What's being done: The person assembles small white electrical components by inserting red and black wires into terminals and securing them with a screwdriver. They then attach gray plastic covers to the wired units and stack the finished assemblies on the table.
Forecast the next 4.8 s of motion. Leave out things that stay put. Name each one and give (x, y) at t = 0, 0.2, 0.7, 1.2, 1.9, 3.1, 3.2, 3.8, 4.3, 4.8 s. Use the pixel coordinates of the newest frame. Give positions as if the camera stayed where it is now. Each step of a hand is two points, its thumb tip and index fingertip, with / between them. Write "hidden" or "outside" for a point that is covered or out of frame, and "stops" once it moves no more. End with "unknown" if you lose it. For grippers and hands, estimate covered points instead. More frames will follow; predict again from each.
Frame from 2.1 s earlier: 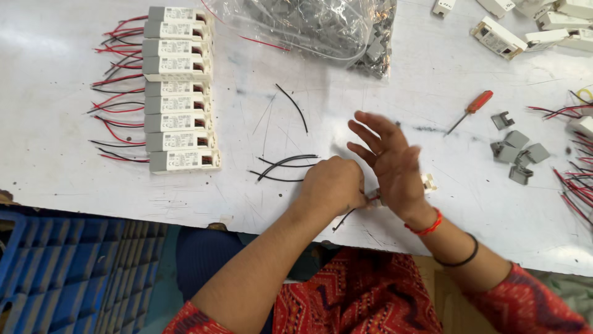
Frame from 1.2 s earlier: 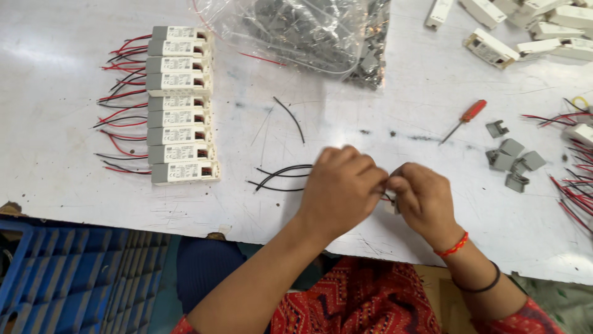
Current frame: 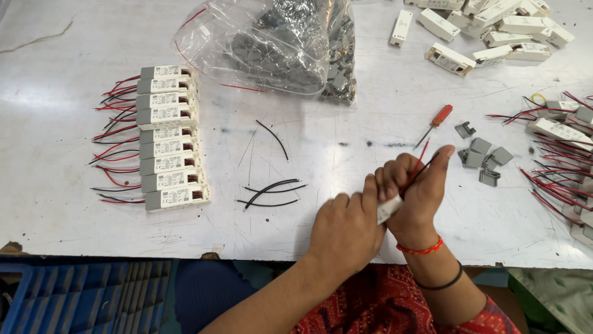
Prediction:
wired white driver with gray cover: (385, 211) (380, 204) (330, 163) (147, 126) (154, 123) (142, 128) (139, 127) (166, 122) (168, 121) (178, 121)
left hand: (373, 223)/(367, 176) (379, 223)/(371, 201) (337, 180)/(325, 163) (158, 131)/(113, 126) (177, 132)/(155, 130) (167, 144)/(105, 103) (167, 138)/(105, 101) (177, 138)/(128, 127) (198, 127)/(128, 100) (445, 231)/(429, 186)
right hand: (462, 147)/(410, 186) (462, 149)/(410, 181) (451, 141)/(397, 159) (419, 182)/(393, 194) (417, 185)/(390, 198) (420, 184)/(393, 201) (420, 185)/(393, 201) (419, 185)/(392, 201) (418, 185)/(393, 204) (478, 37)/(456, 56)

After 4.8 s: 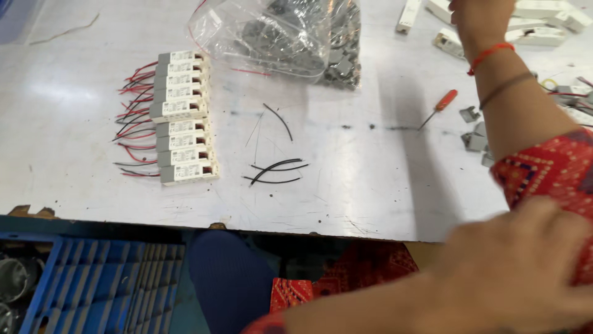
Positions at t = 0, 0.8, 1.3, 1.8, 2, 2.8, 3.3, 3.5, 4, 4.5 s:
white driver module: (451, 44) (451, 44) (451, 44) (445, 51) (425, 120) (404, 181) (397, 182) (395, 187) (397, 195) (392, 192)
white driver module: (409, 15) (409, 15) (409, 15) (409, 15) (409, 15) (409, 15) (409, 15) (424, 16) (404, 126) (378, 195)
white driver module: (442, 9) (442, 9) (442, 9) (442, 9) (442, 9) (442, 9) (442, 9) (449, 12) (390, 110) (367, 143)
left hand: (444, 221)/(428, 174) (476, 313)/(480, 313) (317, 214)/(306, 187) (359, 204)/(357, 182) (373, 187)/(364, 146) (384, 207)/(373, 162) (381, 223)/(382, 197) (382, 212)/(384, 197) (371, 200)/(379, 184) (376, 204)/(367, 172)
right hand: (486, 28)/(463, 48) (303, 120)/(309, 108) (373, 113)/(370, 107) (446, 55)/(452, 42) (442, 114)/(420, 108) (405, 197)/(398, 171) (409, 19)/(444, 7) (417, 30)/(446, 9) (417, 98)/(404, 108) (399, 137)/(386, 133)

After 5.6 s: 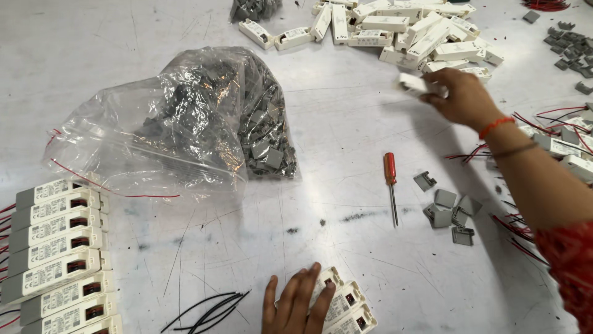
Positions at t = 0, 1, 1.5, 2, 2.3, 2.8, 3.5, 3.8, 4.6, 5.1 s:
red-handled screwdriver: (391, 186) (391, 186) (391, 186) (391, 186) (391, 186) (391, 186) (391, 186) (391, 186) (380, 180) (430, 290)
white driver module: (352, 324) hidden hidden outside outside outside outside outside outside outside
white driver module: (339, 304) (339, 304) (339, 304) (339, 304) (339, 304) (339, 304) (339, 304) (333, 327) stops
white driver module: (323, 285) (319, 291) (316, 295) (316, 295) (316, 295) (316, 295) (316, 295) (325, 302) (319, 304) (319, 304)
white driver module: (423, 87) (351, 196) (305, 267) (285, 285) (307, 302) (307, 302) (307, 302) (315, 311) (311, 281) (311, 281)
white driver module: (256, 34) (246, 38) (274, 92) (270, 212) (270, 212) (316, 238) (301, 296) (306, 288) (302, 267) (302, 267)
white driver module: (294, 38) (287, 38) (303, 86) (305, 220) (336, 206) (314, 205) (290, 278) (298, 275) (292, 251) (292, 251)
left hand: (337, 318)/(328, 285) (324, 310)/(311, 286) (327, 321)/(302, 278) outside/(286, 283) (305, 275)/(273, 243) (311, 254)/(300, 227) outside/(238, 269) outside/(265, 263) (208, 319)/(210, 314) outside
right hand: (421, 99)/(423, 80) (250, 46)/(252, 28) (290, 115)/(291, 109) (297, 243)/(289, 225) (347, 230)/(340, 223) (344, 210)/(336, 191) (395, 252)/(344, 224) (381, 290)/(334, 241) (375, 187)/(382, 164) (436, 304)/(437, 265)

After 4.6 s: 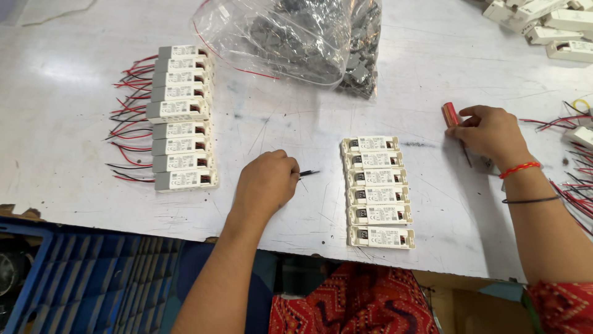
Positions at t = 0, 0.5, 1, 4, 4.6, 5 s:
red-handled screwdriver: (456, 131) (484, 202) (486, 204) (461, 183) stops
bundle of red and black wires: hidden hidden hidden outside (459, 55) (259, 183)
left hand: (294, 175)/(294, 175) (342, 214)/(345, 209) (348, 222)/(343, 218) (319, 169)/(315, 163) (269, 137)/(263, 121) (230, 147)/(250, 145)
right hand: (451, 132)/(464, 116) (491, 203)/(503, 176) (484, 194)/(502, 168) outside (439, 71)/(459, 95) (271, 193)/(262, 173)

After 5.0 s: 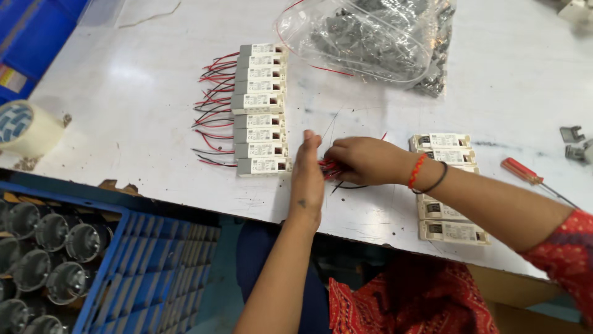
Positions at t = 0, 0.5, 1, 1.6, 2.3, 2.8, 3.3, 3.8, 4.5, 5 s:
red-handled screwdriver: (539, 182) (539, 182) (539, 182) (569, 231) (564, 246) (517, 234) (498, 233) (489, 236) (513, 233) (518, 230)
bundle of red and black wires: (335, 168) (361, 164) (347, 173) stops
short red wire: hidden (379, 139) (382, 134) (396, 115) (415, 215) (429, 232) (427, 233) (430, 234) stops
left hand: (306, 134)/(316, 133) (384, 202)/(365, 127) (374, 138)/(365, 134) (390, 122)/(386, 117) (407, 215)/(410, 224) (424, 232)/(418, 231) (423, 236)/(416, 234) (428, 239)/(423, 238) (359, 181)/(354, 175) (366, 172)/(365, 172)
right hand: (336, 180)/(328, 161) (448, 244)/(434, 145) (515, 185)/(532, 149) (565, 231)/(549, 222) (563, 251)/(566, 242) (508, 239)/(579, 208) (489, 241)/(541, 208) (476, 244)/(515, 219) (506, 236)/(558, 209) (512, 235)/(568, 210)

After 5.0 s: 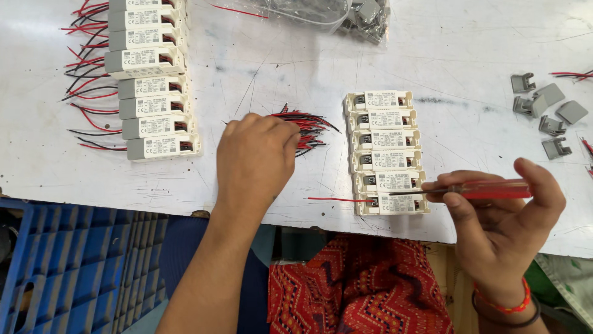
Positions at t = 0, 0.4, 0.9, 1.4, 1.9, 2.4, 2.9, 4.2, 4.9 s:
red-handled screwdriver: (461, 190) (438, 203) (430, 203) (421, 199) (454, 181) (506, 163) (483, 168) (437, 172) (427, 174)
short black wire: hidden (372, 204) (371, 204) (372, 203) (375, 203) hidden hidden (353, 206) (353, 206)
left hand: (294, 134)/(294, 134) (367, 211)/(361, 210) (366, 213)/(358, 211) (360, 213)/(361, 207) (373, 205)/(365, 201) outside outside (353, 183)/(345, 183) (352, 179)/(345, 179)
right hand: (455, 195)/(516, 166) (434, 209)/(484, 179) (421, 211)/(461, 182) (416, 207)/(448, 175) (447, 189)/(497, 148) (511, 169)/(558, 143) (486, 171)/(524, 144) (435, 180)/(484, 141) (420, 181)/(460, 148)

